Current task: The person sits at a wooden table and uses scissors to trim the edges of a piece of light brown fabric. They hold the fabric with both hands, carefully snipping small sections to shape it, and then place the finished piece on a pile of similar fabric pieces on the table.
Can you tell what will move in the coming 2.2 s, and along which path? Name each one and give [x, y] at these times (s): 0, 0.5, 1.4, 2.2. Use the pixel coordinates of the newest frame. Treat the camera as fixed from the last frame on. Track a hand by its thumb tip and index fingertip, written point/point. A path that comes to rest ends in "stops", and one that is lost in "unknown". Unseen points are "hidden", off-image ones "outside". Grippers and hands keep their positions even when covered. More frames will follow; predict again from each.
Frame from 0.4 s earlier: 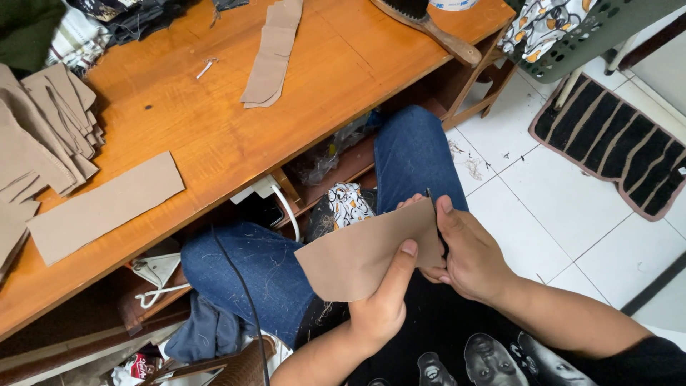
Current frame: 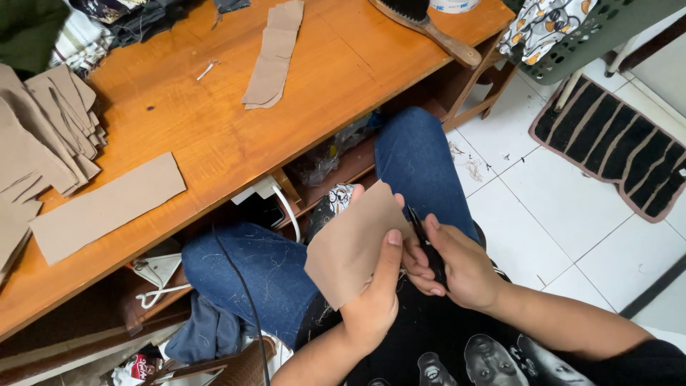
left hand: [392, 230]/[384, 203] [391, 230]/[370, 194] stops
right hand: [429, 217]/[423, 265] [425, 222]/[421, 272] [425, 222]/[422, 271] [440, 214]/[419, 251]

